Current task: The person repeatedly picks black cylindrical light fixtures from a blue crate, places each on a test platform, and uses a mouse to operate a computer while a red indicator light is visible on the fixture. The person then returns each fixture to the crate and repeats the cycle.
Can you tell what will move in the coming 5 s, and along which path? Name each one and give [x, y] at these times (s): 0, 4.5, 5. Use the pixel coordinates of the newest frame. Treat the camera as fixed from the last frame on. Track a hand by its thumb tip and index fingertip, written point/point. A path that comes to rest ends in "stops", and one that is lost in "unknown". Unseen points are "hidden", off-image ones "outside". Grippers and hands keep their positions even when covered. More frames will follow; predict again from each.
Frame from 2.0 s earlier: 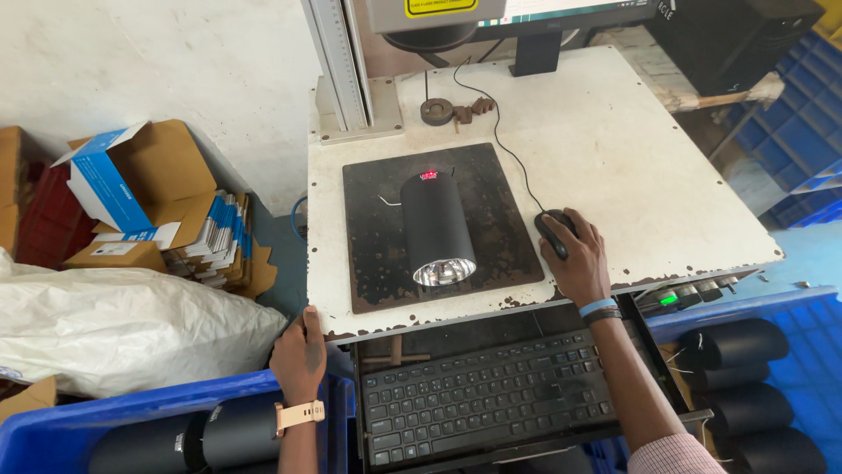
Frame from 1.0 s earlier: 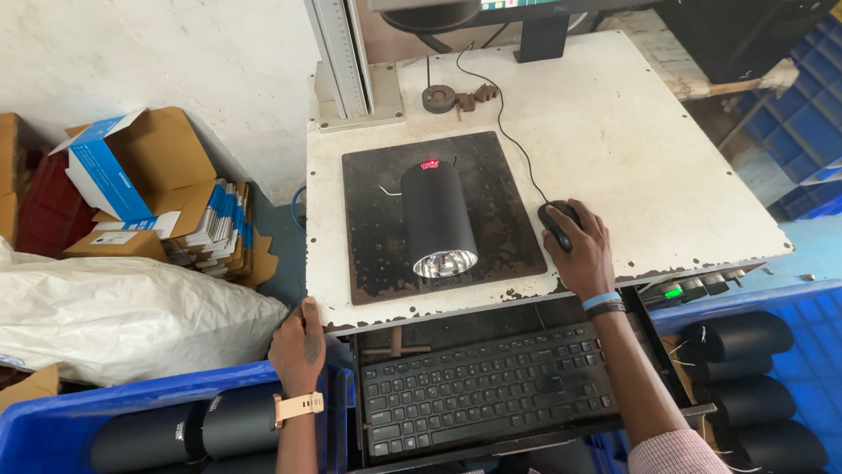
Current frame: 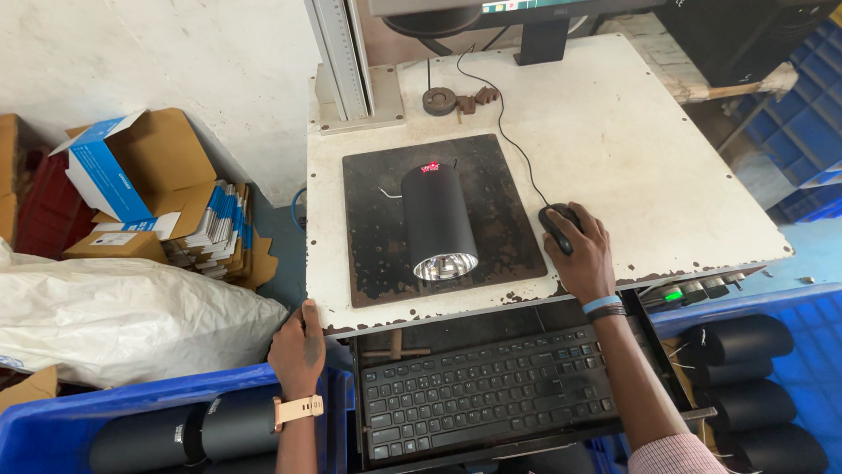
right hand: [546, 238]/[550, 213] outside outside

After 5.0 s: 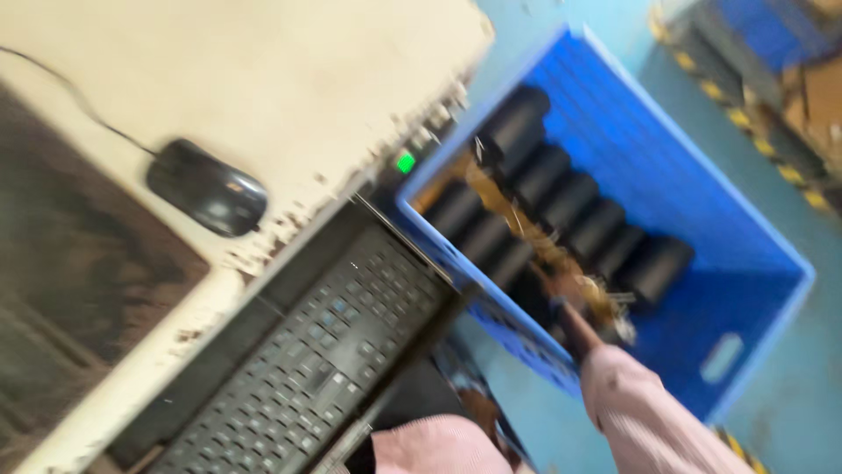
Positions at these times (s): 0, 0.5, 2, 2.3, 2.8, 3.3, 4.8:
black cylindrical light fixture: [539, 290] [626, 257] [59, 338] [57, 326] [54, 323] [63, 327] [63, 327]
right hand: [529, 261]/[565, 255] [617, 252]/[683, 228] [146, 379]/[111, 301] [162, 345]/[121, 281] [165, 340]/[116, 282] [356, 380]/[354, 349] [248, 217]/[225, 185]

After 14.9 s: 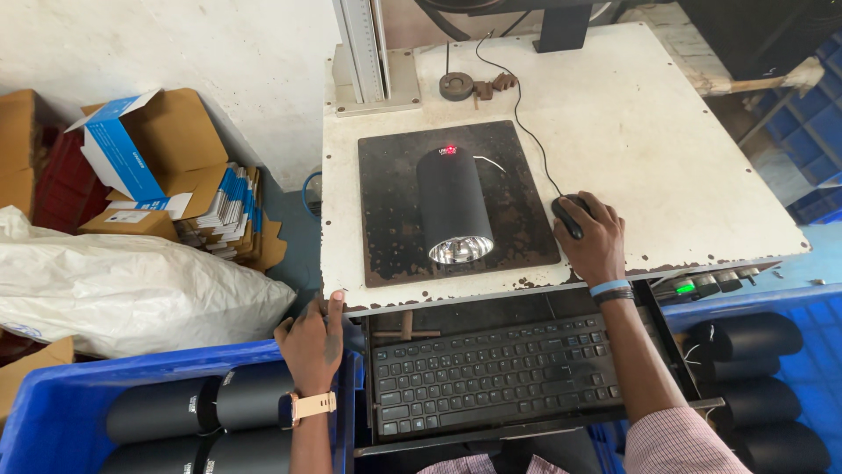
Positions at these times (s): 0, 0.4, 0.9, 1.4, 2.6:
left hand: [337, 297]/[328, 312] [338, 298]/[328, 312] [337, 299]/[326, 312] [337, 298]/[328, 311] [476, 198]/[400, 167]
right hand: [558, 223]/[562, 201] [559, 223]/[563, 200] [558, 223]/[562, 200] [559, 223]/[563, 200] [602, 202]/[602, 198]

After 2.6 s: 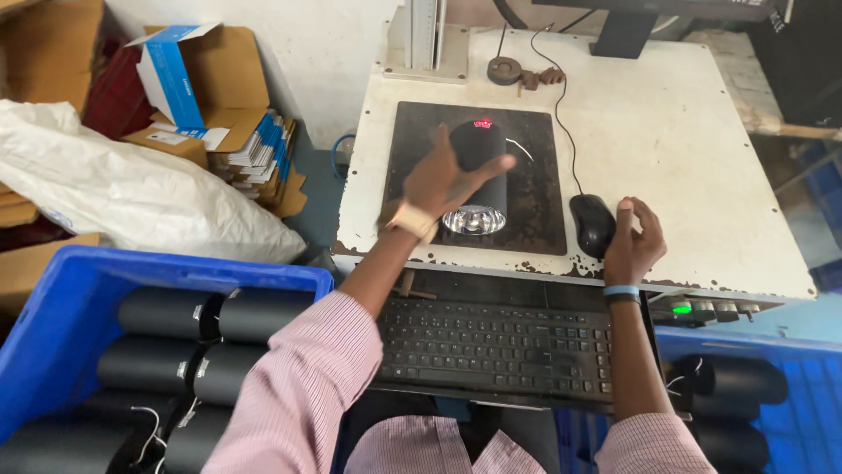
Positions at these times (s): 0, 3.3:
right hand: [624, 203]/[624, 201] outside

